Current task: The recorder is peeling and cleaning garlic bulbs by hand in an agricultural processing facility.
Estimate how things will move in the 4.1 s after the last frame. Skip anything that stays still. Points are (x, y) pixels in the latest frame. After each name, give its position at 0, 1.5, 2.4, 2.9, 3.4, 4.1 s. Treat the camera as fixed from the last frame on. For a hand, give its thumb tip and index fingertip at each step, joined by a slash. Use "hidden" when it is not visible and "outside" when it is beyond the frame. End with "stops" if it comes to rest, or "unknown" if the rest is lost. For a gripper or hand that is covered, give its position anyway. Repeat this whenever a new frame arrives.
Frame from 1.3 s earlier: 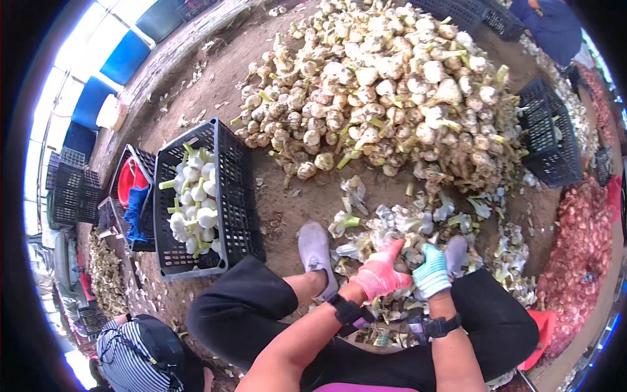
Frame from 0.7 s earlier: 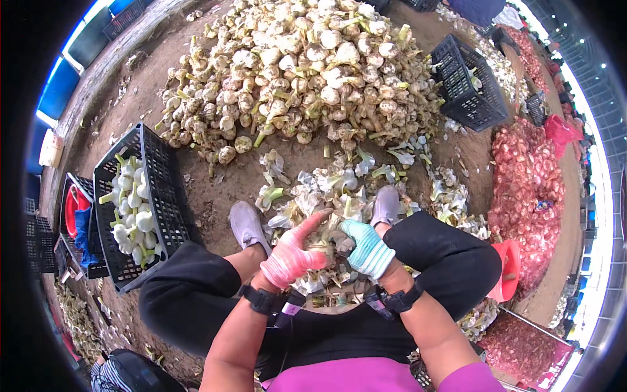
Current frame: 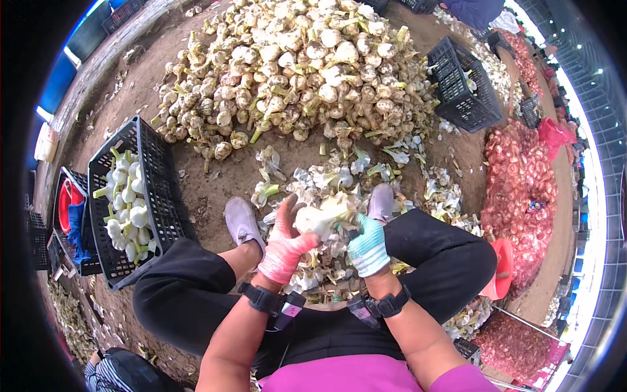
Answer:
garlic bulb: (312, 221) (264, 211) hidden hidden hidden hidden
garlic bulb: (222, 150) (222, 150) (249, 163) (333, 223) (331, 245) (320, 234)
left hand: (310, 228)/(299, 199) (240, 195)/(260, 184) (253, 164)/(244, 164) (343, 234)/(337, 206) (337, 254)/(333, 217) (305, 225)/(331, 215)
right hand: (343, 227)/(337, 214) (325, 219)/(322, 197) (330, 199)/(323, 192) (348, 225)/(345, 222) (351, 228)/(346, 226) (352, 227)/(343, 214)

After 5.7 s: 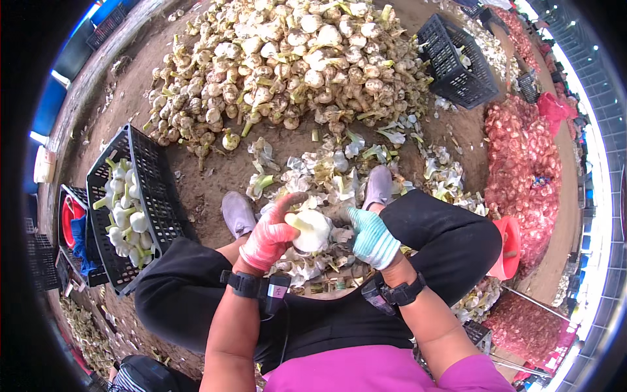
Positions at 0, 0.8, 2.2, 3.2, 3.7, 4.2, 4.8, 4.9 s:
garlic bulb: (311, 230) (291, 217) (266, 215) hidden hidden hidden hidden hidden
garlic bulb: (230, 141) (230, 141) (230, 141) (230, 141) (281, 157) (323, 211) (316, 235) (315, 234)
left hand: (294, 232)/(303, 198) (272, 200)/(277, 197) (243, 190)/(267, 195) (209, 147)/(209, 146) (283, 159)/(283, 155) (333, 220)/(329, 189) (325, 245)/(324, 205) (323, 248)/(322, 205)
right hand: (339, 227)/(324, 216) (306, 234)/(310, 233) (286, 230)/(291, 223) (320, 221)/(303, 211) (336, 186)/(332, 177) (341, 211)/(333, 206) (342, 224)/(333, 216) (337, 228)/(328, 222)

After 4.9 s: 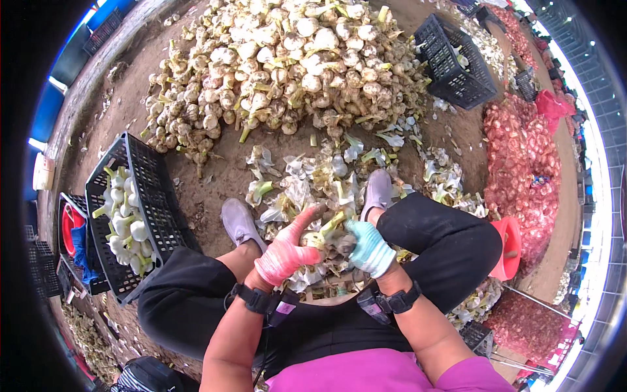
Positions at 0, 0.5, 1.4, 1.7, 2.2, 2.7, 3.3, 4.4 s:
garlic bulb: (315, 242) (312, 222) (306, 231) (307, 227) (298, 235) (268, 225) hidden hidden
left hand: (323, 256)/(321, 213) (307, 222)/(300, 197) (310, 247)/(306, 208) (312, 242)/(306, 205) (294, 225)/(302, 213) (240, 202)/(256, 208) (185, 163)/(194, 160) (334, 231)/(332, 203)
right hand: (336, 235)/(327, 230) (336, 223)/(334, 213) (335, 230)/(324, 220) (330, 237)/(326, 228) (341, 210)/(332, 209) (335, 227)/(334, 210) (324, 223)/(311, 215) (346, 215)/(339, 211)

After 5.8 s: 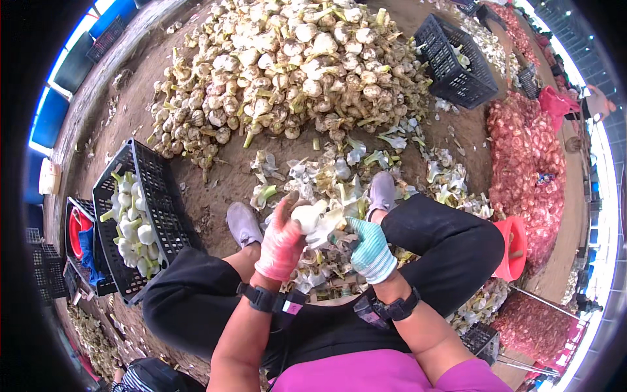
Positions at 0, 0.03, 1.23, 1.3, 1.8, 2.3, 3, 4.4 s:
garlic bulb: (308, 218) (308, 218) (297, 201) (290, 197) (440, 75) hidden hidden hidden
garlic bulb: hidden hidden hidden hidden hidden (290, 181) (314, 228) (294, 214)
left hand: (299, 218)/(304, 200) (304, 223)/(304, 201) (281, 185)/(297, 184) (272, 180)/(292, 181) (253, 155)/(237, 142) (285, 179)/(282, 180) (325, 244)/(322, 213) (292, 215)/(285, 193)
right hand: (333, 235)/(330, 230) (333, 235)/(330, 230) (336, 219)/(333, 210) (340, 218)/(336, 207) (447, 83)/(440, 80) (322, 165)/(319, 152) (334, 216)/(328, 216) (329, 231)/(321, 220)

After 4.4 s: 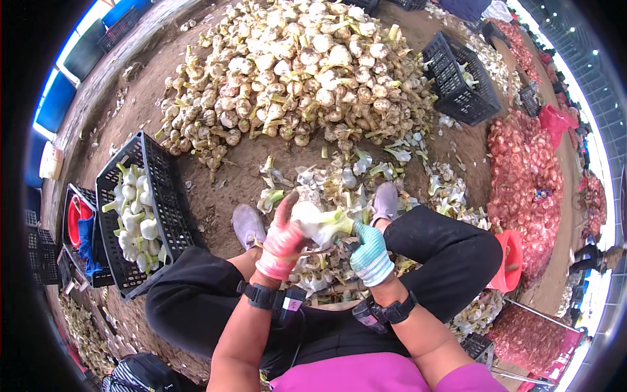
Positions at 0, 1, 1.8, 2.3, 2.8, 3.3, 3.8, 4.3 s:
garlic bulb: (308, 218) (315, 234) (293, 226) (110, 227) hidden hidden hidden hidden
garlic bulb: hidden hidden hidden hidden hidden (324, 218) (318, 248) (320, 252)
left hand: (305, 218)/(298, 197) (323, 252)/(315, 207) (268, 208)/(287, 207) (161, 209)/(164, 187) (253, 131)/(258, 132) (330, 217)/(319, 225) (325, 260)/(324, 224) (326, 266)/(330, 221)
right hand: (341, 235)/(334, 225) (327, 247)/(317, 224) (339, 235)/(341, 232) (332, 247)/(326, 236) (325, 233)/(319, 229) (331, 237)/(330, 226) (336, 247)/(332, 243) (344, 238)/(338, 235)

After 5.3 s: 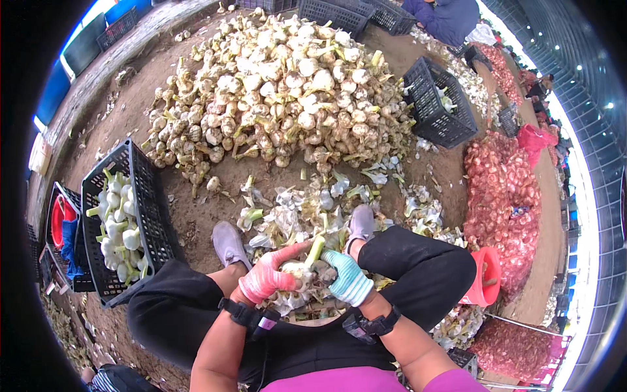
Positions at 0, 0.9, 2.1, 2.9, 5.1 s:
garlic bulb: (297, 273) (292, 240) (294, 258) (249, 237) hidden
left hand: (301, 286)/(309, 248) (270, 230)/(286, 221) (294, 256)/(294, 233) (227, 220)/(250, 214) (305, 281)/(305, 245)
right hand: (322, 266)/(315, 262) (328, 247)/(321, 238) (315, 265)/(314, 251) (273, 275)/(265, 273) (326, 262)/(317, 251)

